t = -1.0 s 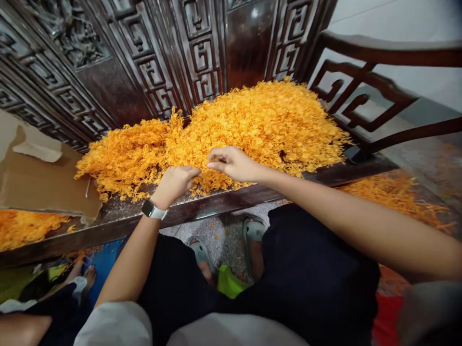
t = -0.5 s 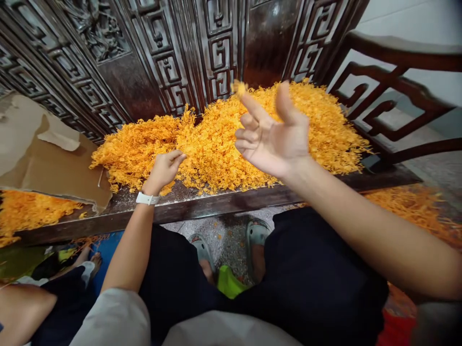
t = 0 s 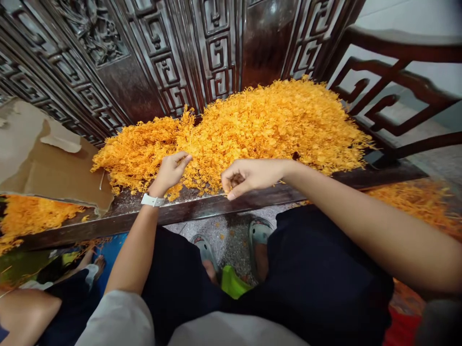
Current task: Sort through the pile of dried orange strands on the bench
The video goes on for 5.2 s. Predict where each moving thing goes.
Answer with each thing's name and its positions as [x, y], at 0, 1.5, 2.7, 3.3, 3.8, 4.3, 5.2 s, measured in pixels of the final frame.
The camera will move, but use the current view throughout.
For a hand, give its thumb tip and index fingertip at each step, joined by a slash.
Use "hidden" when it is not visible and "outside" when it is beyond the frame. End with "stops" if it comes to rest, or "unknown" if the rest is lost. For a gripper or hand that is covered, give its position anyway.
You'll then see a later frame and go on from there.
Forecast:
orange branched sprig: [193, 171] [205, 171] [175, 165] [206, 178] [199, 175] [181, 164] [211, 171]
small orange tuft: hidden hidden hidden hidden [204, 171] [275, 22] hidden
left hand: [193, 157]/[190, 165] [202, 158]/[198, 167] [166, 140]/[168, 146] [215, 158]/[213, 166] [206, 156]/[201, 163] [175, 139]/[176, 145] [211, 151]/[213, 149]
right hand: [230, 190]/[230, 184] [211, 165]/[215, 164] [227, 112]/[229, 129] [213, 146]/[221, 151] [209, 174]/[223, 173] [221, 167]/[232, 170] [205, 171]/[213, 161]

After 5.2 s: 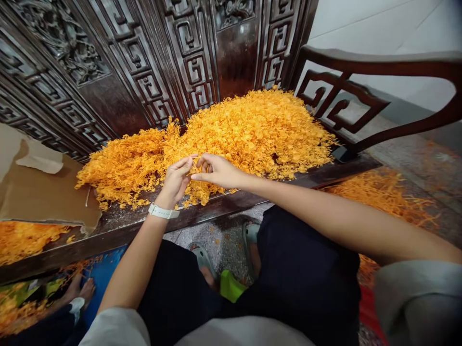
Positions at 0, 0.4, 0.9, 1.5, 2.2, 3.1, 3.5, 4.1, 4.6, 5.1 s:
orange branched sprig: [196, 178] [192, 179] [175, 173] [182, 173] [179, 179] [187, 180] [183, 175] [170, 174] [174, 174] [168, 186]
left hand: [194, 160]/[197, 157] [191, 161]/[189, 160] [172, 159]/[167, 159] [174, 153]/[171, 154] [178, 160]/[174, 161] [174, 153]/[169, 157] [167, 153]/[167, 158] [162, 156]/[154, 160] [158, 157]/[155, 155] unknown
right hand: [191, 178]/[198, 168] [195, 175]/[191, 170] [187, 236]/[196, 241] [190, 172]/[192, 164] [191, 196]/[185, 203] [191, 176]/[194, 169] [193, 177]/[197, 158] [192, 232]/[183, 243] [208, 139]/[210, 140] [188, 197]/[185, 202]

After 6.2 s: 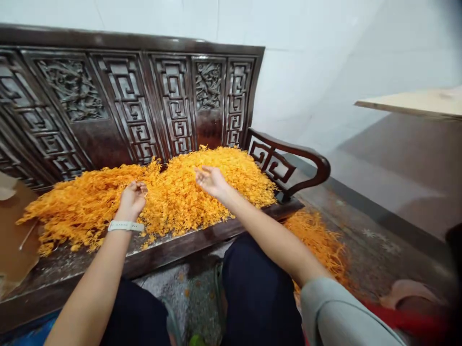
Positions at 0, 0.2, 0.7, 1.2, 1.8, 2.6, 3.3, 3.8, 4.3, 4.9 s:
orange branched sprig: [150, 202] [161, 197] [186, 192] [177, 195] [165, 200] [197, 198] [194, 195] [199, 205] [196, 200] [205, 207]
left hand: [141, 184]/[133, 182] [148, 177]/[145, 176] [188, 179]/[178, 183] unknown
right hand: [195, 167]/[198, 171] [175, 193]/[182, 190] [189, 166]/[191, 173] [213, 172]/[210, 174] [199, 168]/[201, 167] [203, 162]/[207, 170] [230, 195]/[231, 197] [211, 179]/[213, 185] unknown

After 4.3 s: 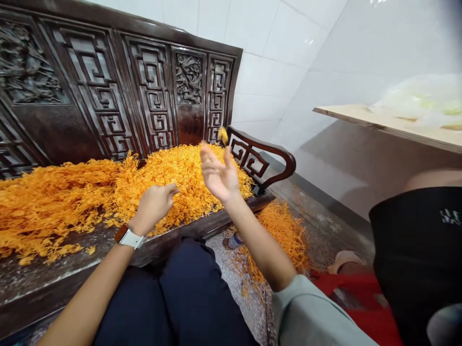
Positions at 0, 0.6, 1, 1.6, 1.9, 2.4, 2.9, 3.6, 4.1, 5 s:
orange branched sprig: [179, 197] [189, 204] [182, 202] [169, 201] [160, 202] [174, 201] [154, 202] [167, 205] [159, 202] [177, 203]
small orange tuft: hidden hidden hidden hidden hidden [175, 199] [168, 296] hidden hidden hidden
left hand: [174, 192]/[173, 198] [175, 201]/[181, 201] [177, 195]/[173, 203] [168, 184]/[173, 187] [155, 180]/[153, 166] [170, 185]/[167, 188] [148, 185]/[147, 188] [165, 186]/[162, 188] [153, 186]/[152, 186] [181, 188]/[175, 190]

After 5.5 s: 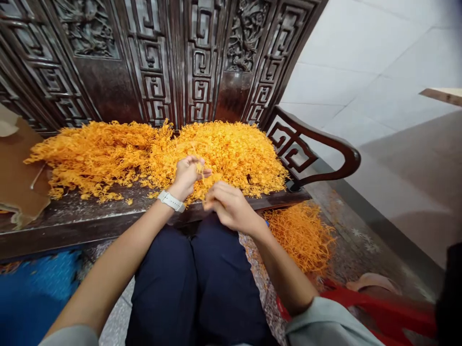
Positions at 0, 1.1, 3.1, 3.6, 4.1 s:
orange branched sprig: [203, 180] [204, 175] hidden [206, 169] [206, 164]
left hand: [202, 161]/[196, 161] [195, 159]/[186, 160] unknown
right hand: [206, 211]/[208, 222] [191, 217]/[189, 227] [246, 128]/[246, 129] [214, 159]/[215, 165] [211, 170]/[212, 173]

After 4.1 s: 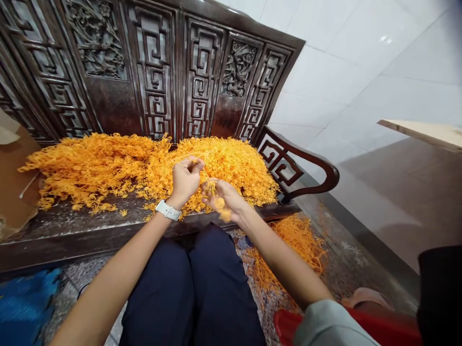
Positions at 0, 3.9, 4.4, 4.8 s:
orange branched sprig: [204, 176] [187, 182] [194, 198] [201, 183]
small orange tuft: hidden hidden [192, 209] [203, 228]
left hand: [203, 164]/[204, 166] [190, 163]/[187, 167] [201, 166]/[193, 168] [200, 161]/[192, 161]
right hand: [209, 181]/[210, 184] [268, 174]/[234, 172] [207, 207]/[205, 217] [233, 259]/[237, 275]

